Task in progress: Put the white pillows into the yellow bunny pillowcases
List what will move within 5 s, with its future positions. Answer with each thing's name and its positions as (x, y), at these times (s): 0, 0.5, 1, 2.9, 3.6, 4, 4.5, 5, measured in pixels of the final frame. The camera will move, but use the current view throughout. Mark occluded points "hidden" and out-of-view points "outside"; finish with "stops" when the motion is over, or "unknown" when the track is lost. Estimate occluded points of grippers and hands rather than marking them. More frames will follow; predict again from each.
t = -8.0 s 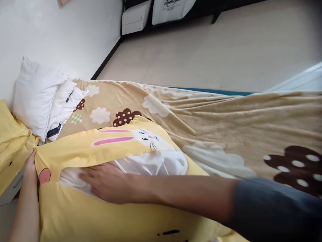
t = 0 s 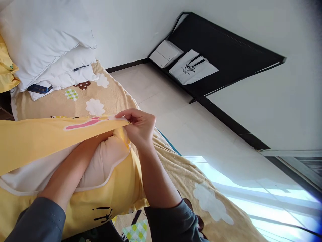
yellow bunny pillowcase: (58, 138) (60, 140) (61, 141) hidden (59, 129) (67, 150) (75, 159) (79, 155)
white pillow: hidden hidden hidden (81, 152) (56, 157) (72, 169) (79, 175) (80, 167)

